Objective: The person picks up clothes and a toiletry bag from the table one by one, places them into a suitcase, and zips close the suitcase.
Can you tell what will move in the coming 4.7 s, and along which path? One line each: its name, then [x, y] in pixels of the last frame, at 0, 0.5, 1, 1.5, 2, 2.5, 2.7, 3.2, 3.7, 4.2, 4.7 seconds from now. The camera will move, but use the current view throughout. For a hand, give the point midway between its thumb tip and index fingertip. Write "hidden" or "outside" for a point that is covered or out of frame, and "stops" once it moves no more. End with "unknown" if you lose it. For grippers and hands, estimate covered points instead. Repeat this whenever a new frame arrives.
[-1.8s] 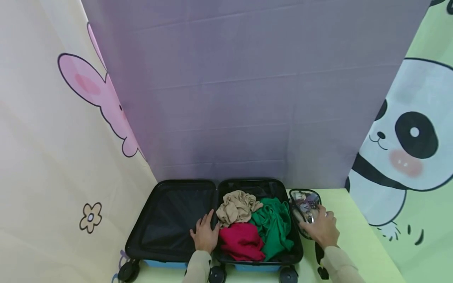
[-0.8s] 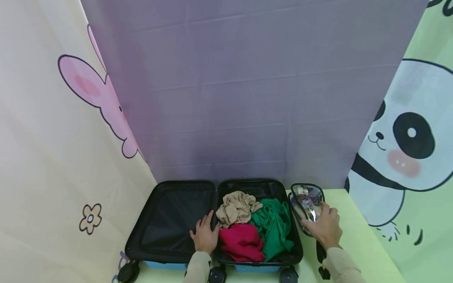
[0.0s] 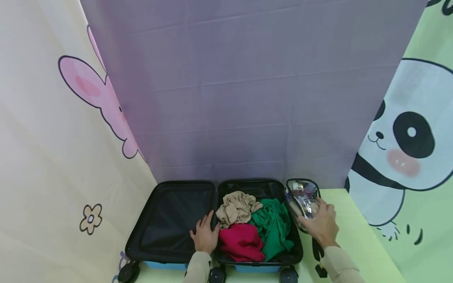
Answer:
clear toiletry bag with black trim: [304, 203] [295, 201] [286, 202] [277, 202] [265, 202] [258, 203] [256, 205] [258, 210] [262, 211] stops
right hand: [310, 207] [303, 205] [294, 204] [285, 203] [273, 204] [264, 206] [263, 208] [262, 215] [284, 213] [296, 231] [295, 229]

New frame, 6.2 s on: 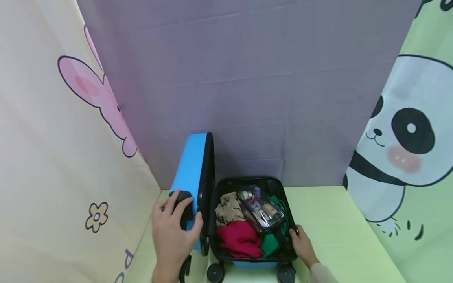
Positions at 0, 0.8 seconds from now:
blue hard-shell suitcase: [230, 212] [241, 209]
left hand: [196, 205] [221, 210]

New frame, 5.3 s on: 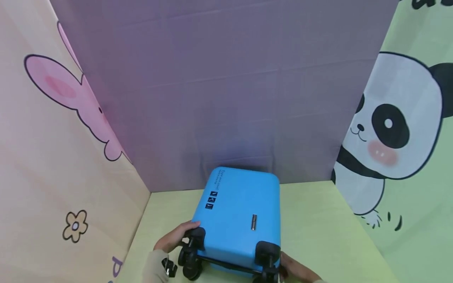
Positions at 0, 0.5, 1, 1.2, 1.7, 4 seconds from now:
left hand: [201, 222] [197, 222] [199, 235] [198, 232] [195, 228] [193, 254]
right hand: [275, 257] [287, 216] [276, 180] [276, 181] [280, 187] [288, 227]

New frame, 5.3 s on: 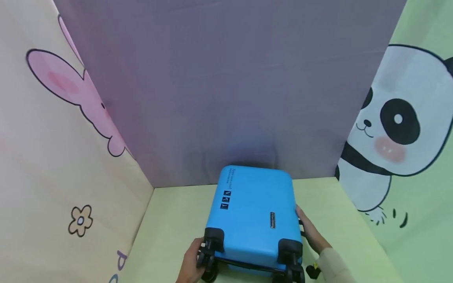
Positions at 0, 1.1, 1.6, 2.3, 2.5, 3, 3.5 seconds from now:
left hand: [209, 248] [208, 260] [205, 261] [206, 262] [207, 262] stops
right hand: [297, 206] [295, 221] [291, 212] [292, 205] [293, 198] [291, 202] [292, 210]

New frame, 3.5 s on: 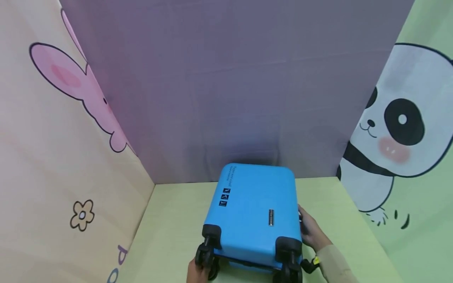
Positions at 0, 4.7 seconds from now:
right hand: [293, 209] [300, 218]

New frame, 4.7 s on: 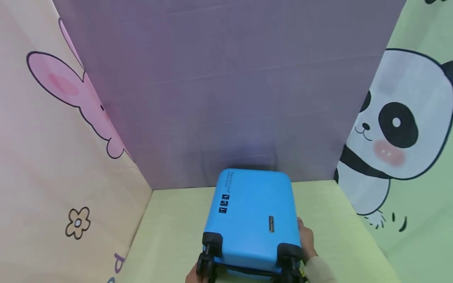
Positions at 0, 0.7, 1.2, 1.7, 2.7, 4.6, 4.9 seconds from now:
right hand: [298, 222] [296, 227] [287, 237] [296, 191] [301, 214] [299, 207] [297, 216]

